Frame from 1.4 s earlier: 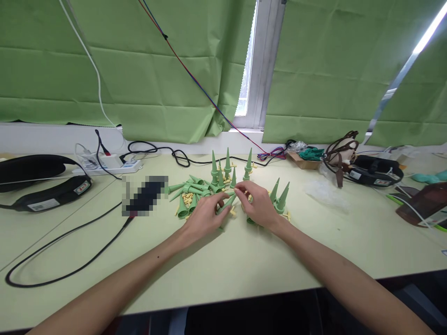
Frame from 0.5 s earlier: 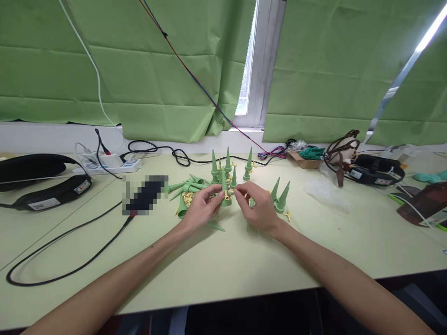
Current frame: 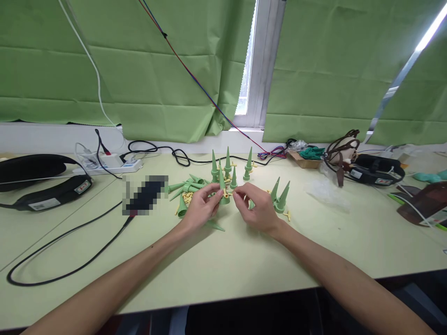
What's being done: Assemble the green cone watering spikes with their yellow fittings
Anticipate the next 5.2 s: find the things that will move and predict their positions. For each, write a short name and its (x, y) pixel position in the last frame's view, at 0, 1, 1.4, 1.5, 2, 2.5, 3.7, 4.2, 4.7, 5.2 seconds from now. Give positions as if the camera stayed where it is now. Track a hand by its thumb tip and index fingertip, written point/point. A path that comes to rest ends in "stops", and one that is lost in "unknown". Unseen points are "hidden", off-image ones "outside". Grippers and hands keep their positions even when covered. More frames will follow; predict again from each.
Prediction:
green cone watering spike: (223, 187) (221, 189) (218, 196) stops
left hand: (227, 190)/(226, 191) (227, 192)/(223, 191) (228, 193)/(226, 197) (228, 193)/(225, 196) (228, 194)/(226, 197) stops
right hand: (237, 196)/(234, 200) (233, 196)/(231, 197) (233, 196)/(228, 197) (233, 196)/(228, 197) (233, 196)/(229, 197) (233, 197)/(228, 197) (232, 196)/(242, 208) (231, 199)/(229, 199) (231, 200)/(231, 204) (230, 197)/(238, 208)

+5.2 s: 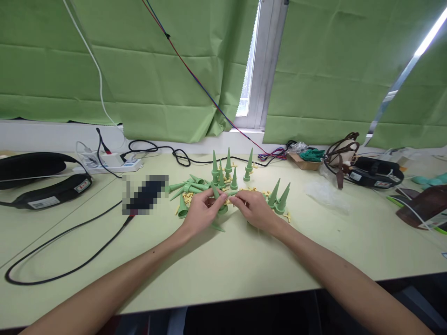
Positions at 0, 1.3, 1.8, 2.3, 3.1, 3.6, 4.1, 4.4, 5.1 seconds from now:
left hand: (228, 194)/(225, 201) (227, 195)/(224, 202) (226, 196)/(223, 202) (227, 198)/(224, 205) (226, 197)/(222, 206) (228, 200)/(219, 211) (226, 197)/(221, 206) stops
right hand: (231, 198)/(238, 209) (230, 199)/(240, 211) (231, 201)/(229, 204) (231, 199)/(238, 211) (230, 205)/(234, 207) (230, 204)/(240, 213) (228, 206)/(230, 206) (230, 206)/(231, 207) (230, 207)/(236, 214)

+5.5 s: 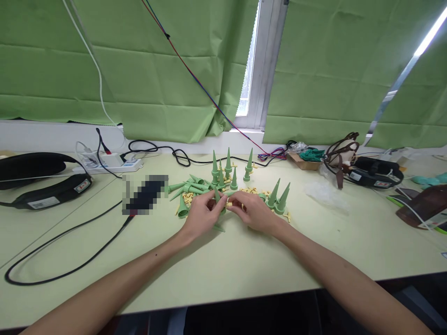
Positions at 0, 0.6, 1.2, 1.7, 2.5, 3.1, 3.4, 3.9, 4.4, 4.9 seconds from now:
green cone watering spike: (218, 199) (221, 201) (220, 202) (220, 201) (227, 208) (231, 202) (241, 192) (243, 176) (242, 178) (241, 180)
left hand: (227, 198)/(222, 206) (229, 201)/(224, 209) (229, 202)/(224, 210) (229, 201)/(223, 209) (231, 209)/(233, 207) (231, 206)/(232, 202) (237, 221)/(237, 226) (240, 229)/(233, 239) stops
right hand: (230, 207)/(232, 209) (232, 206)/(234, 211) (231, 206)/(236, 213) (231, 205)/(236, 213) (231, 202)/(229, 201) (238, 194)/(236, 196) (245, 182)/(244, 185) (245, 163)/(243, 167) (245, 166)/(242, 169) (243, 168)/(240, 170)

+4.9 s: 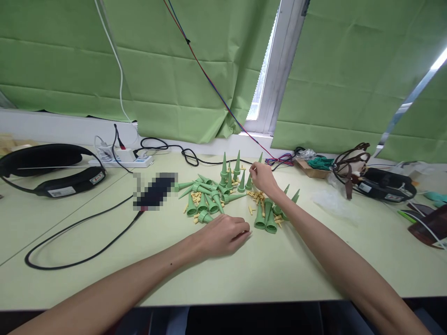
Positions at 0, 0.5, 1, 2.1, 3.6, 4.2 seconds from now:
green cone watering spike: (233, 196) (233, 196) (233, 196) (231, 198) (237, 205) (236, 200)
left hand: (249, 233)/(241, 241) (249, 234)/(241, 242) (250, 234)/(243, 243) (250, 235)/(244, 242) (239, 211)/(238, 211) (237, 205)/(231, 210)
right hand: (252, 170)/(249, 173) (252, 170)/(249, 175) (250, 171)/(248, 172) (246, 198)/(237, 200) (243, 202)/(238, 193) (241, 202)/(239, 188)

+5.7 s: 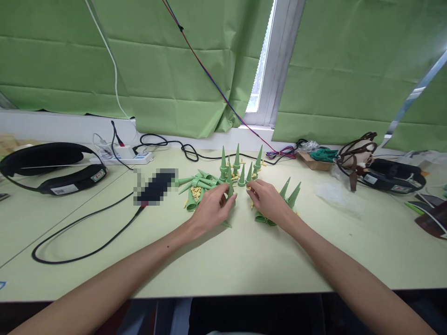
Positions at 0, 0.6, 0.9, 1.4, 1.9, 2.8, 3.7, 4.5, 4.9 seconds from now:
green cone watering spike: (230, 188) (232, 193) (234, 194) (235, 194) (234, 194) stops
left hand: (235, 196)/(228, 202) (236, 198)/(231, 203) (238, 200)/(232, 204) (239, 201)/(233, 206) (238, 199)/(233, 204) (236, 197)/(233, 200) (235, 192)/(235, 194) (237, 190)/(232, 191) (238, 195)/(229, 199)
right hand: (250, 191)/(247, 193) (251, 199)/(251, 200) (251, 201)/(249, 200) (252, 201)/(248, 199) (254, 200)/(247, 197) (251, 202)/(245, 202) (250, 203)/(248, 206) (249, 200)/(251, 204) (249, 198)/(250, 202)

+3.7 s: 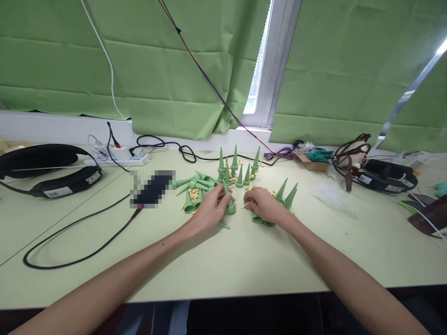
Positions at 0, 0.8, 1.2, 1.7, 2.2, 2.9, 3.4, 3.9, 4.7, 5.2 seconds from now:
left hand: (233, 193)/(233, 196) (235, 192)/(230, 192) (235, 196)/(227, 200) (235, 201)/(224, 205) (232, 195)/(231, 195) (234, 197)/(236, 199) (234, 199)/(238, 199) (231, 194)/(228, 181) (232, 202)/(228, 206) (235, 193)/(228, 198)
right hand: (248, 204)/(246, 207) (246, 201)/(249, 205) (247, 199)/(248, 203) (246, 196)/(247, 202) (244, 189)/(244, 197) (244, 188)/(242, 196) (241, 193)/(242, 200) (245, 188)/(246, 195) (244, 189)/(245, 196) (242, 192)/(244, 199)

